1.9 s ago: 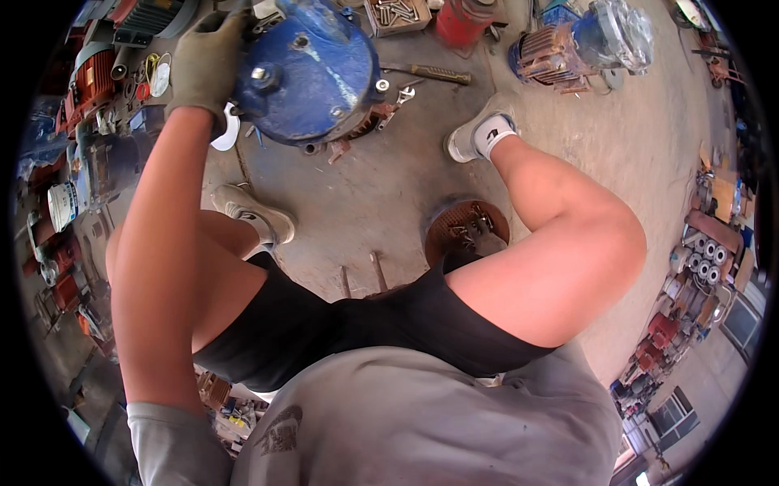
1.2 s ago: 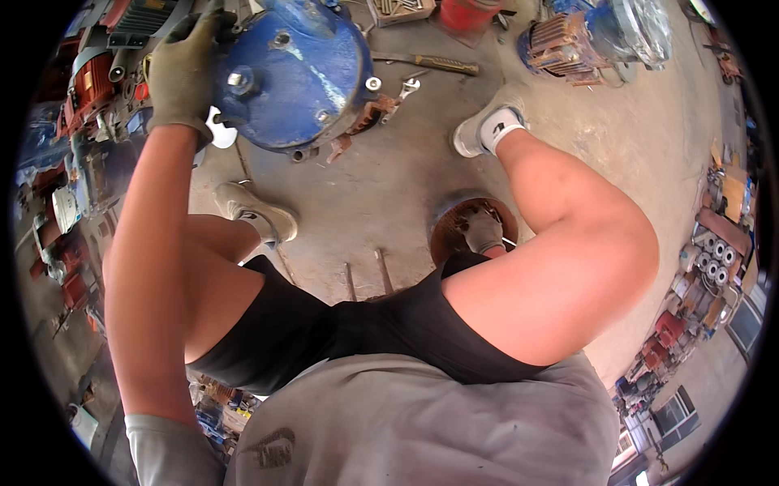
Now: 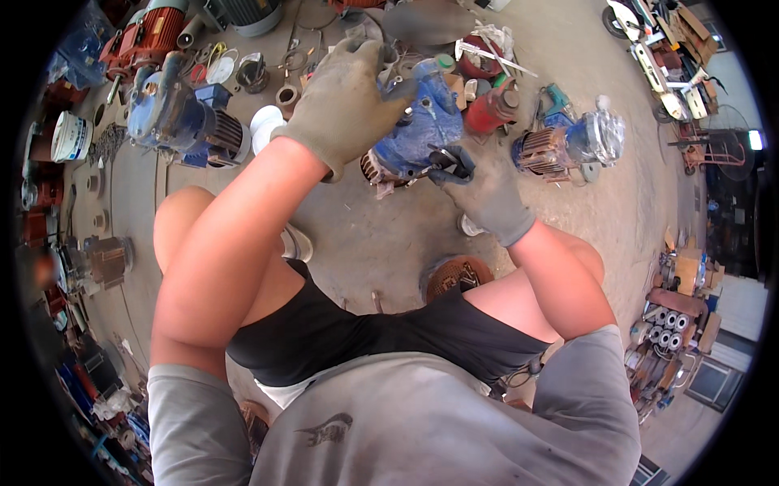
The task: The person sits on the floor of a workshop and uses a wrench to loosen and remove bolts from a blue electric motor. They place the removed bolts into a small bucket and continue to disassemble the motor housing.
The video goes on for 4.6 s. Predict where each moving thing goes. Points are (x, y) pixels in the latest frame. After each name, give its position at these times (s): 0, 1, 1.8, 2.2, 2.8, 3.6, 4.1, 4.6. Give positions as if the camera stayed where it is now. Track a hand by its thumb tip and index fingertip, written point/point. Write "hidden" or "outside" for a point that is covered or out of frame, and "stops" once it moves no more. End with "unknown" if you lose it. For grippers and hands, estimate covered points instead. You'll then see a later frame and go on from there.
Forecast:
metal hex key: hidden (523, 120) (449, 90) (414, 94) (413, 79) (415, 126) hidden hidden
left hand: (410, 86)/(388, 52) (424, 154)/(430, 124) (431, 157)/(425, 138) (404, 158)/(411, 142) (416, 148)/(410, 122) (402, 153)/(407, 140) (420, 164)/(431, 147) (446, 174)/(448, 147)
right hand: (439, 176)/(442, 151) (505, 139)/(486, 131) (446, 126)/(448, 112) (428, 143)/(434, 119) (441, 160)/(430, 119) (455, 160)/(449, 115) (435, 137)/(419, 117) (440, 148)/(461, 116)

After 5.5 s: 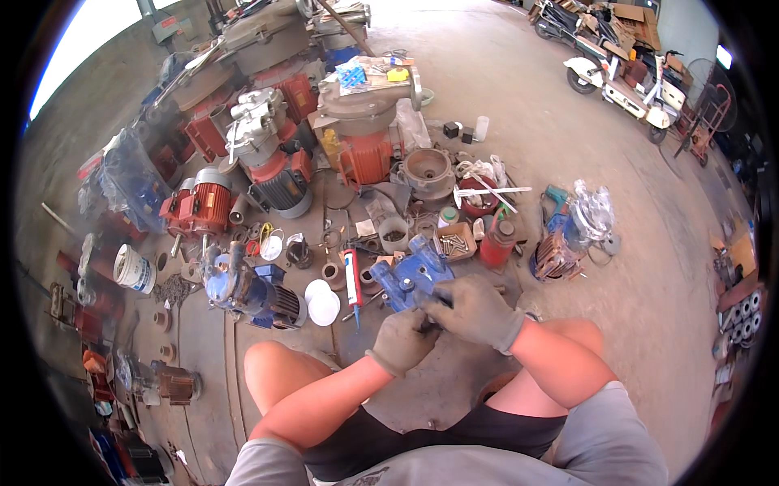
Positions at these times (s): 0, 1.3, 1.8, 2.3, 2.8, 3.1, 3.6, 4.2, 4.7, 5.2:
metal hex key: hidden hidden (428, 294) (433, 283) (439, 288) (450, 307) (438, 303) (422, 297) (458, 321) (453, 316)
left hand: (432, 328)/(434, 317) (433, 331)/(429, 317) (436, 314)/(429, 304) (436, 313)/(433, 302) (439, 314)/(430, 309) (436, 309)/(428, 304) (436, 314)/(437, 297) (417, 316)/(416, 309) (447, 327)/(452, 316) (462, 325)/(460, 312)
right hand: (421, 304)/(441, 308) (435, 300)/(434, 294) (439, 311)/(428, 302) (429, 302)/(432, 292) (433, 313)/(442, 300) (431, 315)/(441, 301) (434, 322)/(429, 278) (426, 285)/(404, 282) (453, 341)/(436, 311) (465, 320)/(478, 299)

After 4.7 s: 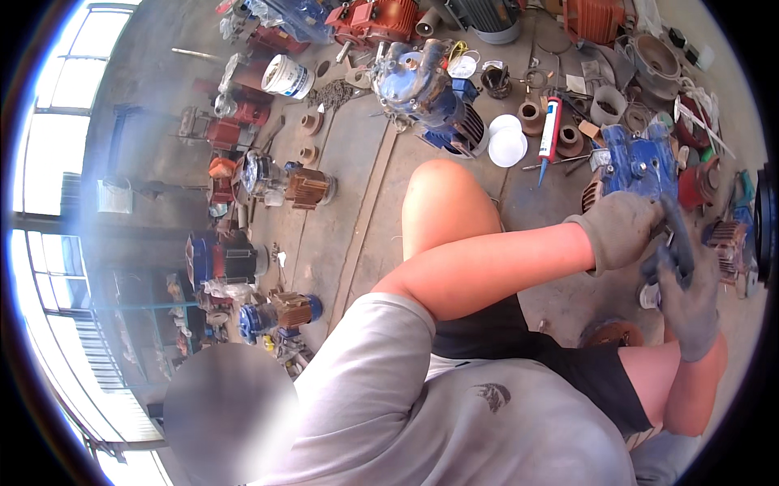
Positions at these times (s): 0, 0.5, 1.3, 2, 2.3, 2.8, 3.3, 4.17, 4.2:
metal hex key: (668, 239) (669, 229) (669, 213) (647, 214) (588, 177) hidden hidden hidden hidden
left hand: (648, 235)/(658, 227) (663, 244)/(667, 228) (644, 234)/(647, 218) (635, 227)/(648, 205) (585, 187)/(585, 155) (633, 225)/(644, 212) (631, 114)/(631, 107) (555, 178)/(560, 165) (552, 179)/(559, 165)
right hand: (661, 261)/(663, 213) (673, 242)/(695, 229) (671, 242)/(672, 199) (670, 228)/(682, 201) (663, 230)/(678, 204) (655, 225)/(671, 184) (630, 386)/(639, 385) (598, 348)/(601, 345) (597, 348)/(600, 345)

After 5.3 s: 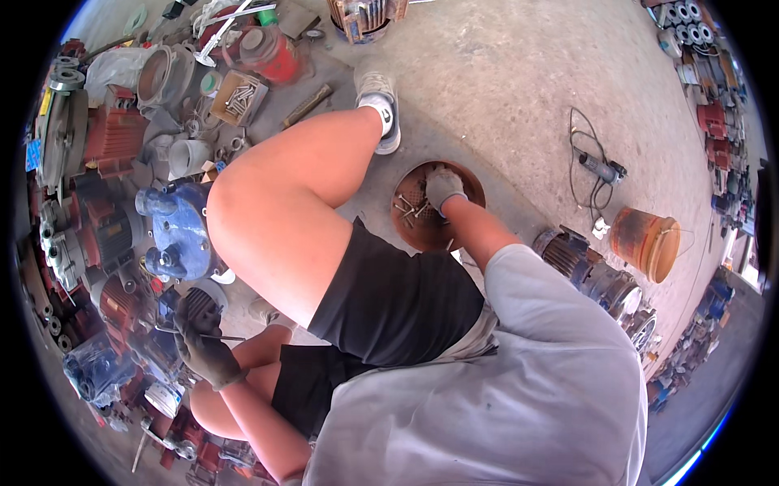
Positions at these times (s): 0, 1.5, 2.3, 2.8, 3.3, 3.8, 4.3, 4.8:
metal hex key: (201, 334) (202, 331) (205, 330) (205, 327) (203, 325) (207, 326) (162, 328) (173, 323)
handful of steel bolts: hidden hidden hidden hidden hidden hidden (470, 214) (489, 214)
left hand: (182, 322)/(185, 300) (181, 314)/(185, 297) (192, 318)/(190, 299) (187, 311)/(189, 293) (185, 309)/(188, 291) (186, 307)/(189, 290) (181, 315)/(148, 284) (155, 308)/(171, 284)
right hand: (432, 183)/(432, 174) (436, 201)/(430, 194) (422, 193)/(416, 200) (417, 202)/(419, 194) (412, 206)/(409, 194) (406, 205)/(408, 194) (471, 198)/(467, 201) (489, 198)/(484, 193)

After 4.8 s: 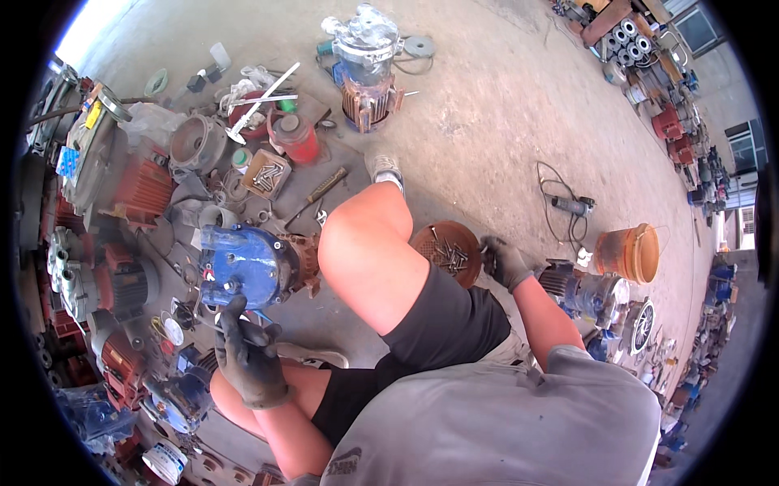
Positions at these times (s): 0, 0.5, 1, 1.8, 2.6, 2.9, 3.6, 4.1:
rusty bucket of bolts: (447, 253) (447, 253) (451, 255) (511, 138) (511, 138) (511, 138) (511, 138) hidden
metal hex key: (237, 334) (243, 362) (212, 367) hidden hidden hidden hidden hidden
small metal-legged stool: hidden hidden hidden hidden hidden (420, 323) (434, 307) (457, 236)
left hand: (222, 316)/(240, 300) (217, 340)/(216, 318) (224, 348)/(212, 324) (237, 300)/(236, 281) (411, 315)/(399, 314) (426, 319)/(419, 325) (483, 290)/(474, 311) (472, 221)/(469, 240)
right hand: (486, 243)/(481, 240) (483, 285)/(480, 290) (464, 278)/(463, 283) (356, 113)/(352, 100) (413, 481)/(386, 468) (294, 203)/(312, 174) (349, 110)/(357, 113) (331, 27)/(332, 46)

